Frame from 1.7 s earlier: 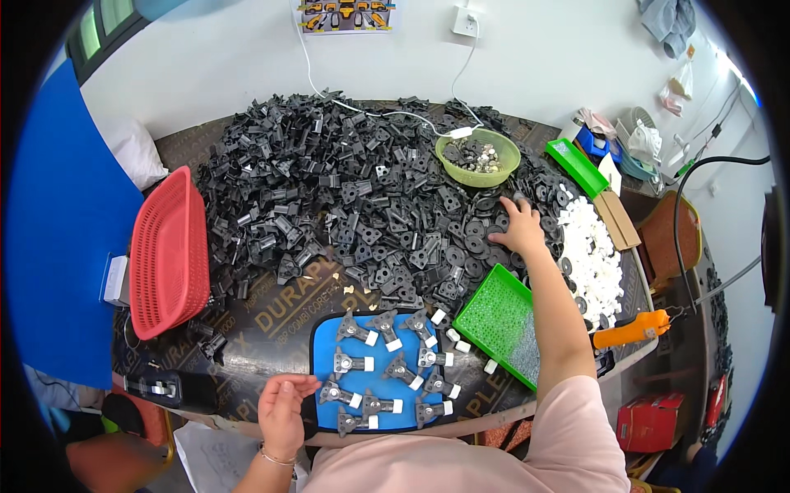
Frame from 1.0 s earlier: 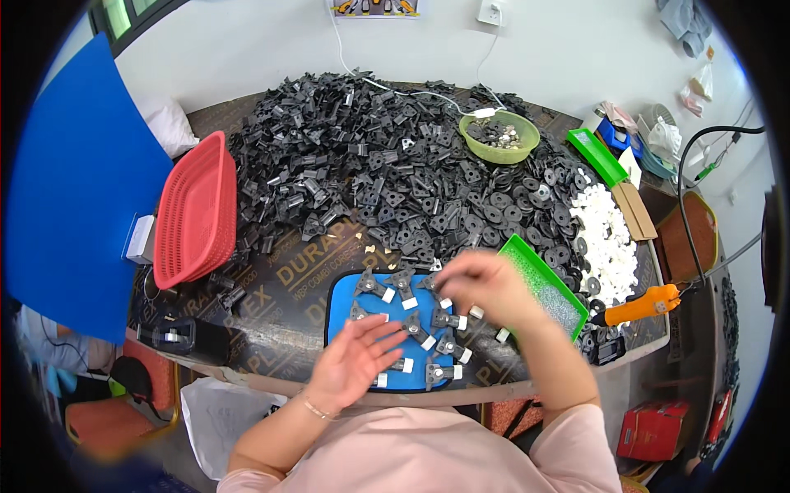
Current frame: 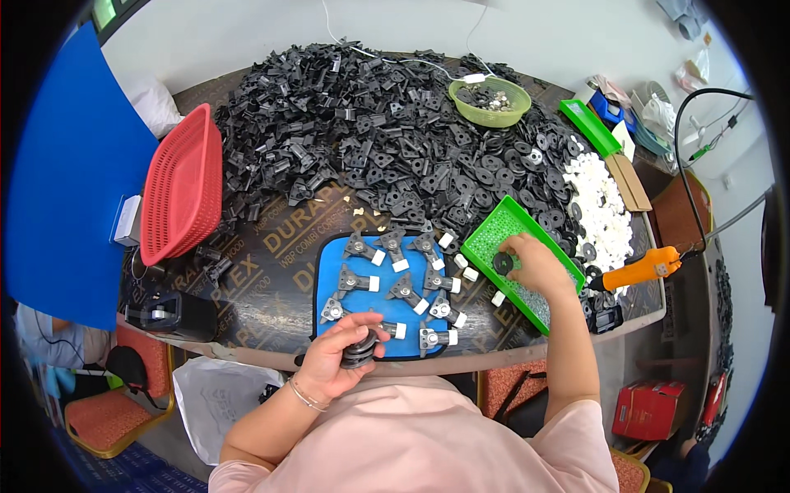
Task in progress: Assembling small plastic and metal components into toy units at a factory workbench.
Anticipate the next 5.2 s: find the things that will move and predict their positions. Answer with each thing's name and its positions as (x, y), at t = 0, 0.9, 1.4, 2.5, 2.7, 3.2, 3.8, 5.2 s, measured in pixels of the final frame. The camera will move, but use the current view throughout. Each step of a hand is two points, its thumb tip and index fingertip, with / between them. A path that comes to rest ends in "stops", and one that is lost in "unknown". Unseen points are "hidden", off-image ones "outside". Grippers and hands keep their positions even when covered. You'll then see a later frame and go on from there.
black plastic disc: (502, 263) (489, 305) (483, 309) (446, 309) (446, 309) (444, 304) hidden hidden
black plastic disc: hidden hidden hidden hidden hidden (386, 343) (404, 287) hidden
black plastic disc: (359, 349) (362, 354) (361, 357) (359, 357) (363, 357) (391, 368) (371, 353) (348, 345)
left hand: (362, 329)/(376, 318) (356, 345)/(370, 328) (359, 347)/(368, 330) (352, 339)/(366, 329) (354, 341)/(369, 327) (387, 355)/(394, 316) (373, 349)/(377, 318) (342, 351)/(327, 290)
right hand: (515, 278)/(508, 250) (488, 322)/(489, 312) (484, 327)/(486, 296) (448, 327)/(441, 296) (446, 326)/(441, 295) (399, 358)/(388, 327) (427, 299)/(416, 294) (367, 284)/(365, 273)

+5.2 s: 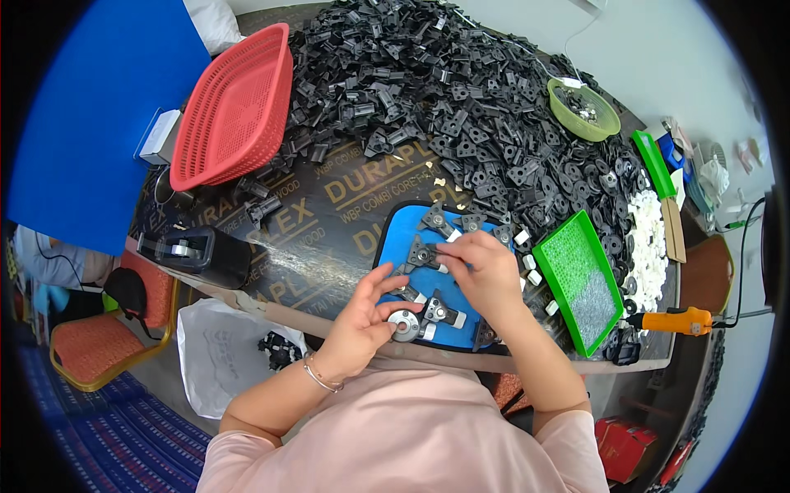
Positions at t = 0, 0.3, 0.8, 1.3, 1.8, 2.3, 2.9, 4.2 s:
black plastic disc: (402, 325) (389, 323) (384, 302) (403, 287) (412, 270) (442, 233) (437, 220) (438, 220)
left hand: (394, 330)/(391, 261) (384, 328)/(384, 267) (380, 310)/(370, 255) (396, 298)/(395, 281) (394, 280)/(396, 278) (403, 274)/(406, 262) (382, 271)/(388, 261) (374, 270)/(379, 261)
right hand: (438, 265)/(438, 252) (433, 277)/(427, 261) (419, 294)/(418, 275) (417, 294)/(413, 276) (421, 285)/(420, 249) (460, 232)/(461, 217) (450, 224)/(456, 205) (472, 187)/(479, 158)

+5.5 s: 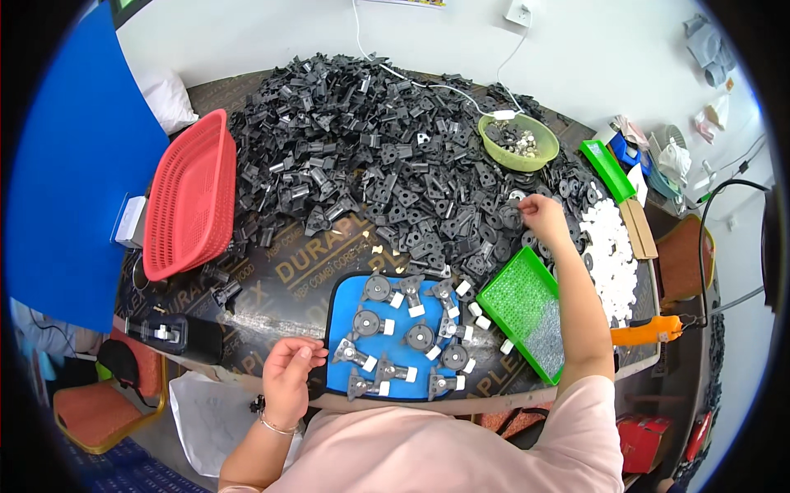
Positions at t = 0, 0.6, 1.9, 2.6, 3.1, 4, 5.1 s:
black plastic disc: hidden hidden (438, 283) (410, 286) stops
black plastic disc: hidden (433, 295) (362, 334) (345, 335) (347, 336) (351, 338) (385, 347)
left hand: (306, 348)/(310, 346) (397, 309)/(408, 292) (360, 330)/(372, 309) (339, 329)/(353, 308) unknown
right hand: (522, 217)/(522, 207) (449, 290)/(452, 272) (451, 269)/(445, 261) (420, 289)/(408, 277) (420, 303)/(410, 272) (425, 303)/(414, 273) (394, 369)/(380, 333)

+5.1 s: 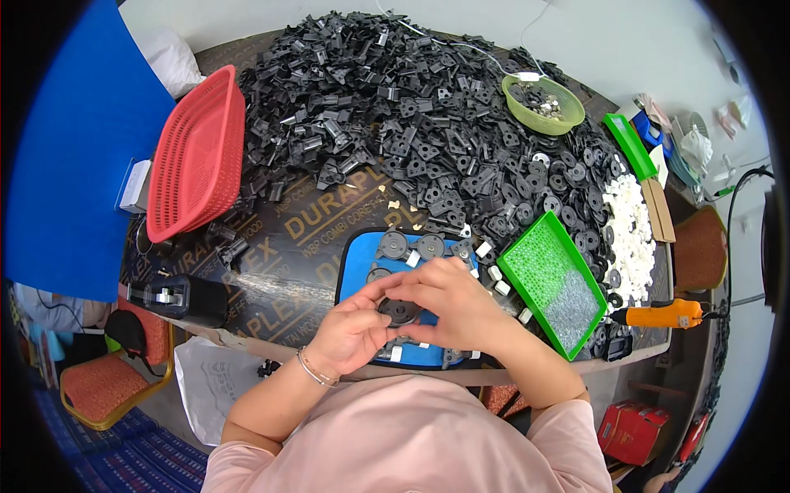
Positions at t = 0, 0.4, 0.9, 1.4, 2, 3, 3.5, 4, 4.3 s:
black plastic disc: (399, 309) (417, 309) (438, 298) (457, 289) (457, 289) (459, 289) (478, 277) (506, 337) (505, 337)
left hand: (390, 317)/(408, 278) (402, 319)/(419, 281) (404, 316)/(419, 281) (394, 312)/(410, 283) (393, 313)/(409, 286) (410, 332)/(411, 304) (438, 330)/(438, 297) (423, 315)/(441, 283) (420, 318)/(439, 282)
right hand: (408, 333)/(395, 292) (423, 333)/(414, 290) (484, 275)/(478, 234) (474, 271)/(465, 227) (476, 271)/(463, 240) (468, 308)/(458, 274) (479, 298)/(481, 261) (501, 355)/(511, 323) (501, 356)/(511, 323)

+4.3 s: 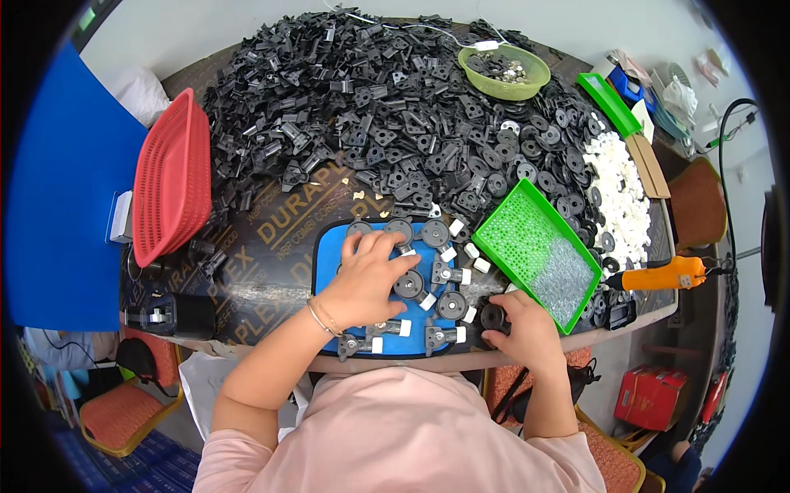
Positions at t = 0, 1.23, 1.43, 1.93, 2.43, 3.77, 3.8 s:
black plastic disc: (494, 317) (449, 271) (448, 271) (445, 277) (446, 277) hidden hidden
left hand: (400, 306)/(413, 268) (408, 310)/(412, 269) (403, 309)/(407, 268) (400, 311)/(401, 271) (400, 312)/(399, 273) (387, 319)/(382, 309) (389, 323)/(383, 319)
right hand: (492, 337)/(498, 301) (438, 292)/(464, 257) (444, 292)/(465, 255) (439, 296)/(456, 261) (439, 293)/(458, 262) (424, 280)/(427, 265) (408, 302)/(412, 287)

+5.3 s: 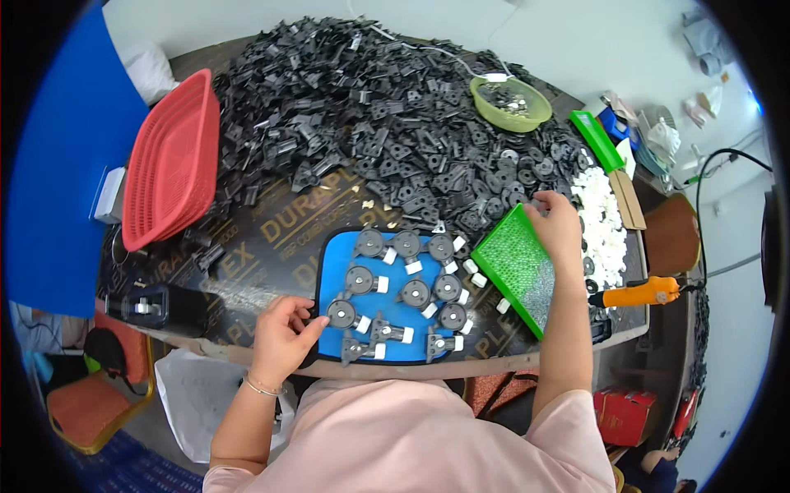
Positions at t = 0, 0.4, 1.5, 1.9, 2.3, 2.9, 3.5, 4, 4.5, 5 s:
black plastic disc: hidden (542, 212) (394, 326) (386, 330) (387, 329) (389, 330) (386, 329) (386, 329) (386, 329) hidden
black plastic disc: hidden hidden hidden hidden hidden hidden hidden (550, 219) (554, 222) (376, 329)
left hand: (322, 322)/(312, 309) (339, 333)/(329, 304) (368, 334)/(363, 317) (341, 322)/(337, 307) (339, 323)/(336, 309) (335, 323)/(331, 310) (315, 318)/(312, 307) (314, 318)/(311, 307) (326, 328)/(324, 317) (366, 330)/(362, 318)
right hand: (530, 209)/(541, 197) (538, 213)/(544, 204) (392, 349)/(400, 312) (387, 350)/(389, 317) (387, 349)/(392, 316) (385, 348)/(393, 316) (556, 217)/(561, 207) (547, 224)/(557, 211) (545, 221)/(550, 214) (402, 344)/(394, 333)

